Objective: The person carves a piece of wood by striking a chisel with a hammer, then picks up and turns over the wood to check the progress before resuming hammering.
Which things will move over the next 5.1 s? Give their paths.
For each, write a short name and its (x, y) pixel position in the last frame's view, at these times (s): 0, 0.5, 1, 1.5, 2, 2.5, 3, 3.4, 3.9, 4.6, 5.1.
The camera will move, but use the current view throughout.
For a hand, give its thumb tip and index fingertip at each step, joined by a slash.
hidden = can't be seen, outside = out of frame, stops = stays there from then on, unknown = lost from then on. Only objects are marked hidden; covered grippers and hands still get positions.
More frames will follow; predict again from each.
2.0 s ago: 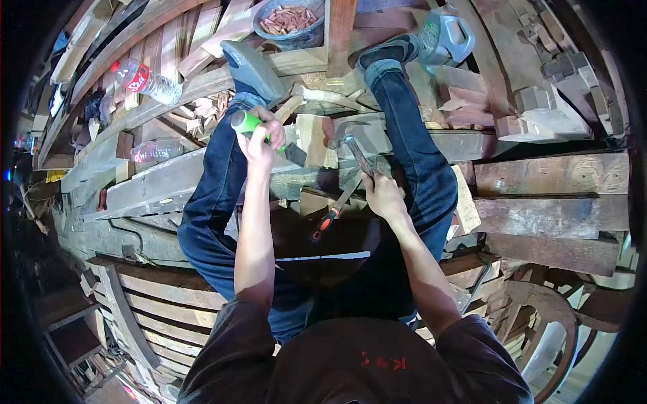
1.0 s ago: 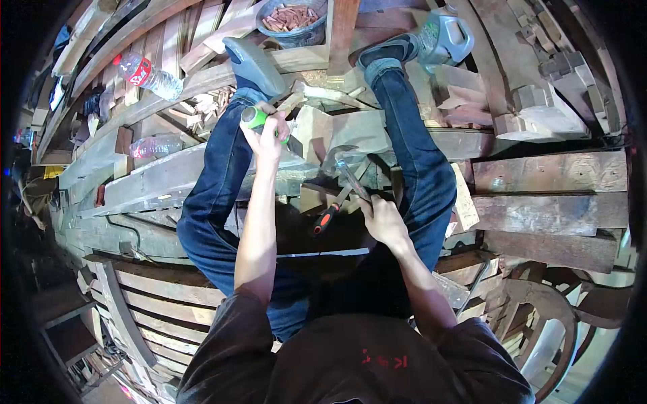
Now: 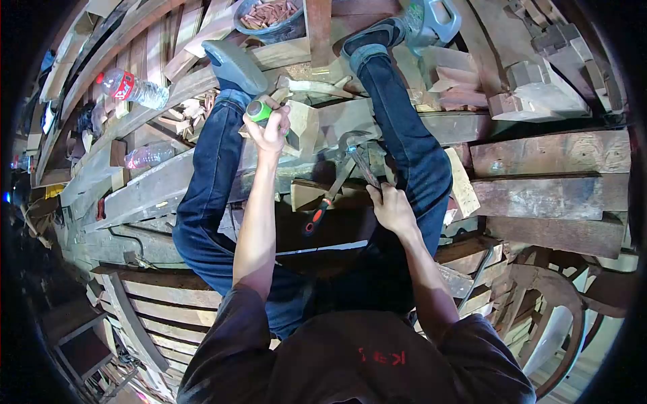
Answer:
green-handled chisel: (273, 121) (272, 119) (272, 119) (273, 118) (275, 118) (285, 116) (285, 112) (282, 114) (279, 112) (274, 113) (281, 109)
claw hammer: (364, 169) (364, 169) (365, 169) (364, 170) (367, 168) (368, 94) (324, 89) (321, 81) (308, 104) (306, 116) (346, 132)
right hand: (371, 186)/(381, 196) (371, 186)/(382, 196) (371, 188)/(381, 197) (371, 187)/(381, 196) (372, 186)/(382, 195) (383, 146)/(404, 159) (345, 145)/(370, 153) (338, 137)/(369, 139) (334, 147)/(362, 146) (335, 149)/(364, 147) (360, 160)/(374, 166)

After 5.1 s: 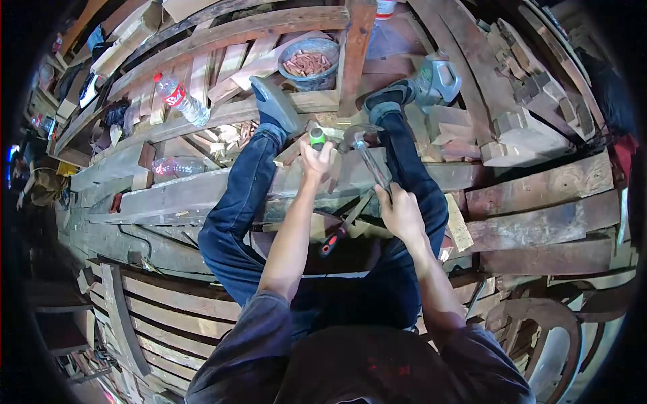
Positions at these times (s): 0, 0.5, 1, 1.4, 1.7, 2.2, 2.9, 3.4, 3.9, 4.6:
green-handled chisel: (317, 145) (327, 147) (301, 154) (281, 168) (292, 164) (312, 180) (312, 191) (314, 192) (317, 191) (321, 195)
claw hammer: (371, 165) (353, 145) (362, 170) (352, 181) (356, 181) (376, 190) stops
left hand: (330, 143)/(324, 146) (338, 143)/(331, 141) (310, 147)/(308, 149) (290, 160)/(287, 161) (302, 169)/(299, 168) (314, 188)/(301, 180) (320, 195)/(313, 178) (324, 194)/(319, 178) (334, 189)/(326, 171) (339, 192)/(333, 168)
right hand: (380, 185)/(389, 192) (372, 177)/(388, 179) (366, 188)/(376, 197) (356, 199)/(365, 207) (360, 196)/(366, 203) (377, 201)/(382, 216) (379, 204)/(383, 217) (379, 204)/(384, 218) (379, 203)/(385, 216) (379, 201)/(379, 213)

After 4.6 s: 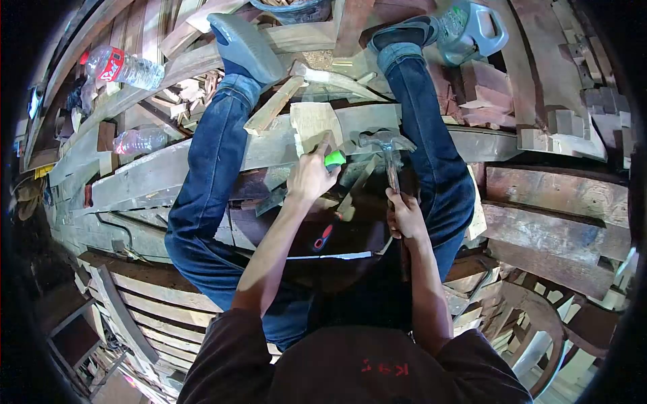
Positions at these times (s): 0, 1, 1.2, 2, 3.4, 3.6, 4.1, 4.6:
green-handled chisel: (311, 174) (313, 176) (313, 175) (316, 94) (326, 104) stops
carved wooden block: (315, 128) (316, 132) (316, 132) (326, 144) stops
left hand: (335, 169)/(327, 135) (338, 174)/(329, 141) (339, 169)/(328, 141) (338, 79)/(333, 74) (347, 85)/(333, 93) (349, 85)/(335, 94) stops

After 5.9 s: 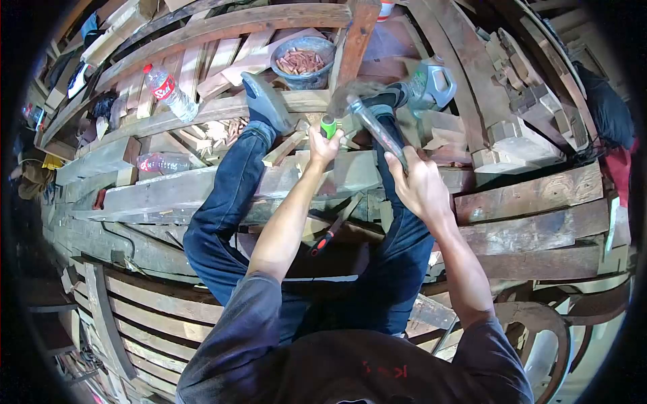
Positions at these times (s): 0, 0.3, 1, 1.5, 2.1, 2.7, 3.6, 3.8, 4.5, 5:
green-handled chisel: (327, 134) (325, 134) (323, 134) (325, 137) (323, 137) (323, 136) (317, 131) (313, 133) (301, 133) (289, 144)
claw hammer: (377, 130) (379, 121) (374, 105) (367, 104) (375, 107) (361, 117) (353, 203) stops
left hand: (342, 131)/(335, 134) (340, 130)/(333, 134) (334, 130)/(330, 131) (340, 136)/(334, 137) (338, 134)/(331, 136) (337, 133)/(330, 137) (328, 124)/(325, 128) (317, 114)/(313, 117) (295, 107)/(290, 110) (276, 116)/(273, 122)
right hand: (390, 156)/(405, 159) (392, 148)/(405, 155) (388, 136)/(403, 145) (378, 142)/(392, 145) (384, 143)/(399, 147) (379, 146)/(393, 150) (359, 219)/(367, 228) stops

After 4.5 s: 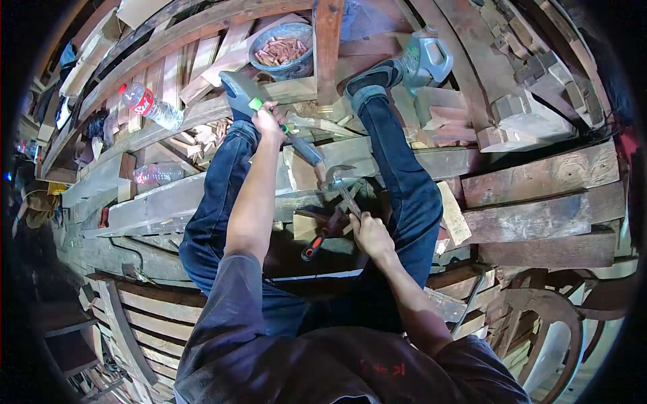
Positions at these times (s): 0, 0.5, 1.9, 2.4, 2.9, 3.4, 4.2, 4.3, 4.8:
green-handled chisel: (284, 128) (274, 141) (260, 132) (276, 141) (288, 132) (291, 132) (299, 131) (299, 131) (308, 130)
claw hammer: (349, 199) (350, 198) (338, 183) (355, 186) stops
left hand: (273, 102)/(269, 106) (257, 114)/(254, 121) (269, 112)/(260, 117) (284, 129)/(276, 129) (297, 127)/(293, 122) (302, 128)/(297, 125) (307, 129)/(307, 127) (309, 129)/(308, 129) (317, 133)/(315, 134)
right hand: (352, 216)/(363, 223) (354, 215)/(365, 223) (340, 200)/(351, 210) (358, 201)/(367, 212) stops

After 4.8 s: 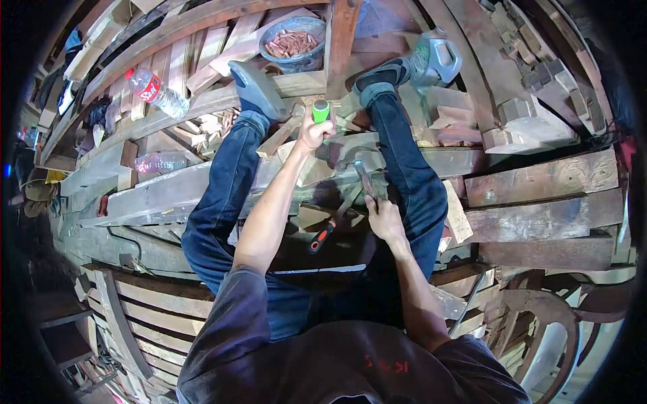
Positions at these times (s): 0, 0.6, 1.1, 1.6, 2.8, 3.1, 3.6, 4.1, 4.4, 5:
green-handled chisel: (321, 121) (322, 123) (319, 126) (305, 121) (304, 119) (304, 123) (307, 125) (308, 124) (310, 123) (283, 134)
claw hammer: (365, 180) (388, 122) (359, 118) (348, 95) (333, 98) (335, 95) (330, 105) (335, 86) (343, 87) (358, 154)
left hand: (331, 125)/(328, 125) (331, 126)/(331, 125) (329, 126)/(330, 125) (314, 117)/(315, 119) (311, 120)/(313, 120) (314, 123)/(315, 121) (315, 122)/(317, 122) (318, 122)/(320, 123) (320, 123)/(321, 121) (287, 130)/(284, 129)
right hand: (368, 197)/(375, 206) (396, 152)/(410, 166) (371, 146)/(393, 148) (363, 130)/(390, 139) (352, 131)/(377, 127) (354, 120)/(377, 124) (351, 129)/(374, 134) (353, 124)/(375, 129) (359, 130)/(381, 134) (361, 172)/(372, 177)

